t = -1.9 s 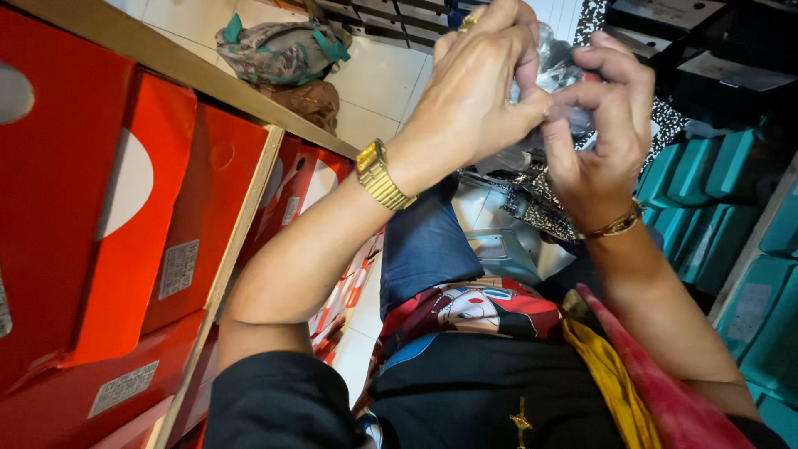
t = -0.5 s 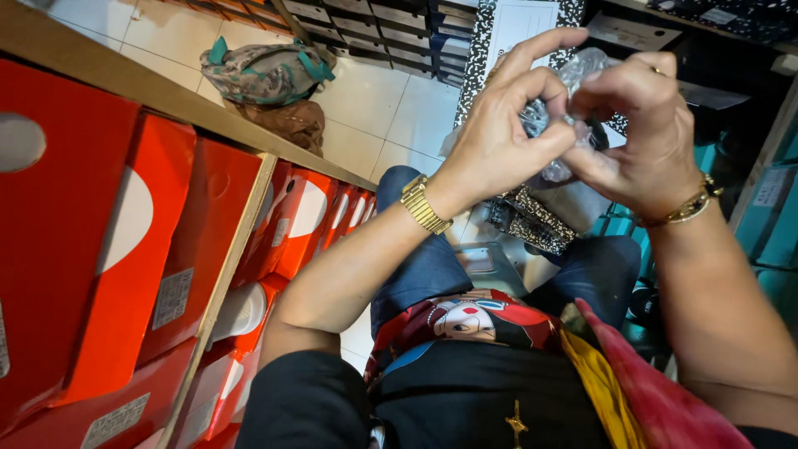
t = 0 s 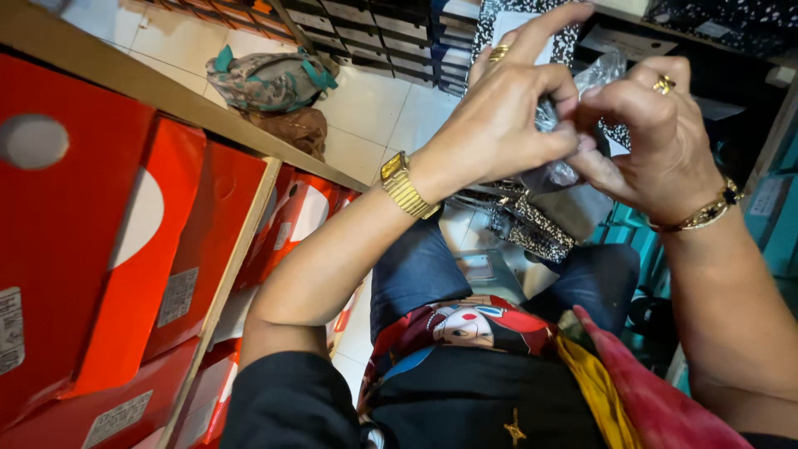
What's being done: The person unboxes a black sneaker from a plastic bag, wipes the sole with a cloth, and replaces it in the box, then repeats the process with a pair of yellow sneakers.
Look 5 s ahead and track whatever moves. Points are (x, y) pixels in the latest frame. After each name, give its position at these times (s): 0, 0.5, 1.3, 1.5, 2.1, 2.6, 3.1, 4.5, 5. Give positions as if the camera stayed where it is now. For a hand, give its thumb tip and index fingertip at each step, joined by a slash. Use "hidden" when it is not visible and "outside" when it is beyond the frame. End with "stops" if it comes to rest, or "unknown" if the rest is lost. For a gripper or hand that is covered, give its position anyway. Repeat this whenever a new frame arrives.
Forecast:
black sneaker with white laces: hidden hidden hidden hidden (621, 173) (608, 202) (574, 168) (577, 162) (626, 147)
clear plastic bag: (561, 131) (558, 122) (552, 128) (551, 127) (572, 131) (577, 143) (574, 116) (556, 101) (570, 82)
left hand: (582, 147)/(560, 136) (577, 132)/(557, 129) (566, 139)/(550, 126) (567, 134)/(548, 127) (579, 122)/(572, 119) (597, 128)/(584, 127) (580, 114)/(570, 108) (566, 74)/(565, 72) (572, 52)/(557, 58)
right hand: (576, 135)/(597, 107) (567, 128)/(620, 87) (552, 134)/(571, 106) (550, 134)/(580, 108) (587, 120)/(598, 116) (592, 128)/(617, 119) (592, 104)/(613, 102) (570, 98)/(582, 74) (551, 100)/(568, 83)

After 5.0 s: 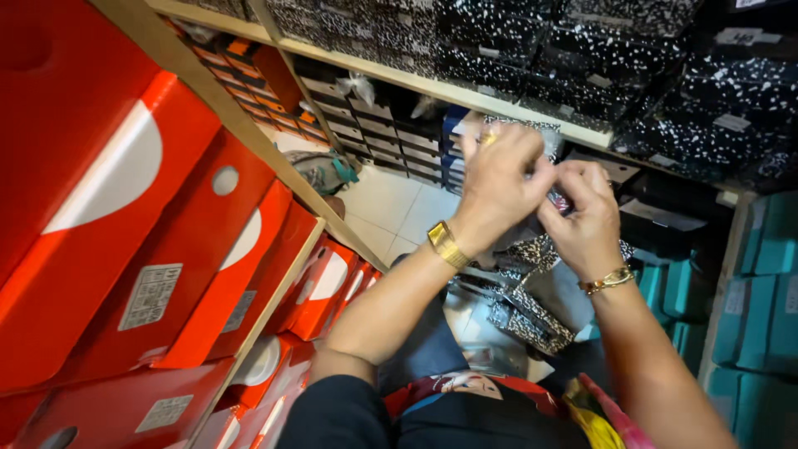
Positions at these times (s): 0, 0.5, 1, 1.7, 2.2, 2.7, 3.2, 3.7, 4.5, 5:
black sneaker with white laces: (549, 203) (560, 182) (570, 199) (549, 182) (518, 195) (531, 202) (531, 202) (526, 208) (534, 230) (521, 224)
clear plastic bag: (549, 187) (542, 189) (562, 214) (559, 192) (510, 206) (508, 207) (551, 234) (538, 232) (550, 246) (538, 229)
left hand: (547, 167)/(536, 170) (484, 147)/(480, 122) (522, 263)/(522, 214) (511, 249)/(510, 218) (517, 231)/(530, 217) (598, 216)/(605, 215) (584, 137)/(586, 132) (469, 192)/(457, 207) (469, 206)/(443, 200) (433, 203)/(435, 201)
right hand: (536, 200)/(548, 188) (575, 185)/(587, 178) (602, 225)/(606, 211) (759, 210)/(760, 199) (569, 257)/(592, 252) (569, 265)/(570, 266) (646, 271)/(654, 259) (652, 261)/(648, 280) (641, 283)/(645, 278) (673, 291)/(635, 288)

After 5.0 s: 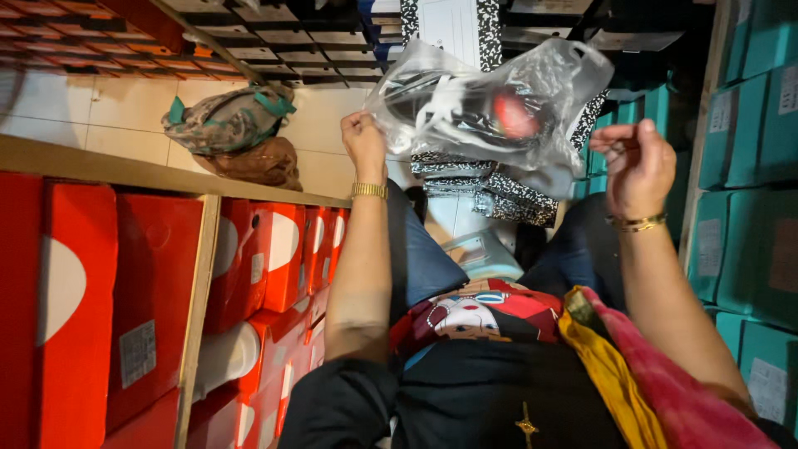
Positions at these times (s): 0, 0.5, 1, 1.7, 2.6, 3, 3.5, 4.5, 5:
black sneaker with white laces: (464, 109) (466, 107) (676, 132) (480, 74) (454, 75) (454, 75) (456, 72) (454, 76) (443, 91)
clear plastic bag: (489, 106) (485, 104) (465, 55) (433, 35) stops
gray cloth: (546, 178) (546, 178) (546, 178) (546, 178) (589, 125) (522, 135) (525, 78) (524, 147) (515, 91)
left hand: (364, 114)/(365, 111) (365, 74)/(380, 89) (330, 7)/outside (457, 128)/(447, 97) (491, 140)/(503, 127) (542, 146)/(544, 129) (436, 164)/(431, 131) (434, 109)/(429, 127) (425, 140)/(419, 148)
right hand: (648, 131)/(606, 140) (554, 164)/(541, 136) (677, 239)/(703, 229) (507, 199)/(515, 160) (595, 154)/(611, 156) (568, 154)/(590, 146) (526, 65)/(548, 44) (540, 135)/(545, 117) (523, 70)/(528, 48)

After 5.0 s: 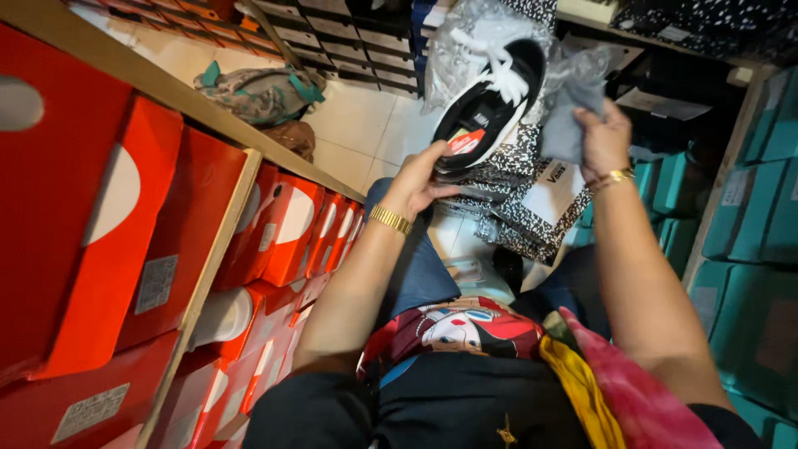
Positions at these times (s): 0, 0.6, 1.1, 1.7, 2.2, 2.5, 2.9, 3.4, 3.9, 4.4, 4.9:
black sneaker with white laces: (490, 109) (492, 119) (507, 114) (506, 122) (504, 126) (500, 128) (495, 131) (497, 142) (492, 119) (501, 109) (566, 73)
gray cloth: (571, 120) (517, 120) (500, 135) (547, 165) (559, 167) (617, 121) (529, 122) (543, 100) (565, 96) (548, 80) outside
left hand: (464, 150)/(452, 158) (471, 178)/(452, 101) (470, 186)/(453, 109) (466, 190)/(471, 115) (459, 190)/(464, 115) (456, 197)/(460, 122) (454, 199)/(467, 131) (462, 201)/(468, 127) (458, 166)/(439, 101) (478, 148)/(487, 84) (475, 149)/(492, 86)
right hand: (570, 106)/(579, 87) (524, 155)/(515, 139) (529, 152)/(500, 134) (551, 169)/(529, 137) (563, 177)/(544, 135) (617, 132)/(619, 105) (533, 140)/(520, 115) (529, 109)/(534, 118) (584, 108)/(555, 87) (541, 92)/(552, 92) outside

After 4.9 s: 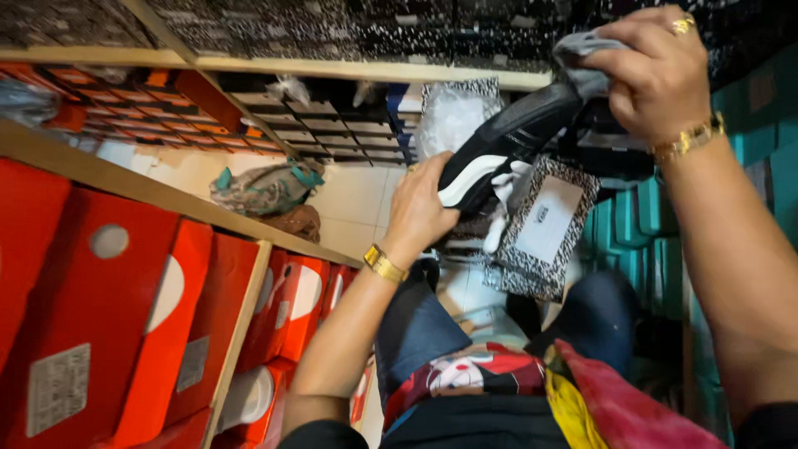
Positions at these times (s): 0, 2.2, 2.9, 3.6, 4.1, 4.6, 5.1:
black sneaker with white laces: (509, 143) (451, 86) (467, 112) (492, 170) (468, 167) (426, 143) (501, 143)
gray cloth: (586, 62) (545, 185) (526, 156) (603, 92) (539, 70) (569, 207) (554, 218)
left hand: (450, 214)/(452, 163) (443, 119)/(459, 99) (456, 111)/(470, 102) (452, 188)/(502, 177) (467, 198)/(472, 151) (428, 173)/(370, 127) (509, 177)/(510, 125)
right hand: (623, 73)/(591, 65) (572, 169)/(525, 153) (530, 199)/(515, 155) (625, 128)/(611, 112) (562, 95)/(537, 76) (573, 197)/(581, 185) (550, 222)/(555, 176)

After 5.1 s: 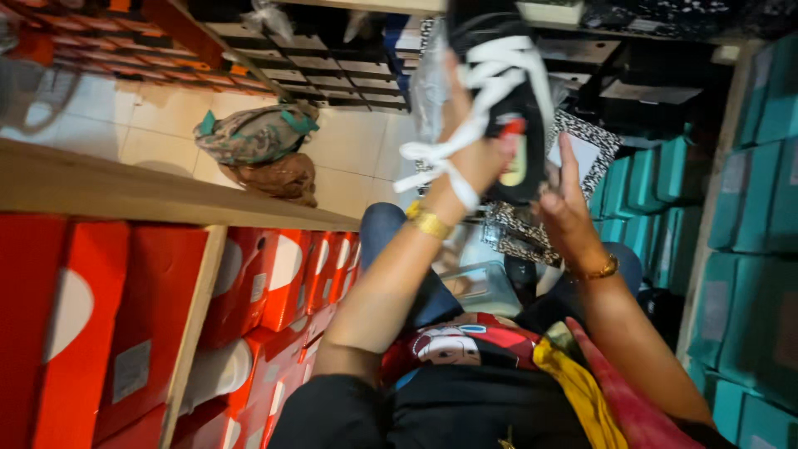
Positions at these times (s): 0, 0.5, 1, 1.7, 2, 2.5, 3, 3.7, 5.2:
black sneaker with white laces: (505, 100) (646, 141) (702, 145) (562, 201) (557, 198) (543, 177) (499, 162) (525, 151) (498, 135)
clear plastic bag: (434, 87) (473, 91) (483, 85) (447, 85) (425, 93) (443, 120) (438, 153) (475, 131) (472, 129)
gray cloth: (561, 187) (541, 202) (541, 202) hidden hidden hidden hidden hidden hidden
left hand: (512, 141)/(517, 79) (513, 146)/(499, 108) (489, 109)/(476, 85) (479, 120)/(487, 111) (472, 130)/(480, 128) (518, 199)/(523, 195) (564, 223)/(560, 224) (547, 242)/(542, 204) (467, 237)/(471, 230)
right hand: (552, 200)/(566, 140) (671, 219)/(648, 179) (722, 241)/(662, 174) (628, 241)/(579, 200) (625, 227)/(585, 226) (601, 217)/(567, 207) (562, 228)/(553, 206) (560, 215)/(558, 194) (523, 187)/(528, 182)

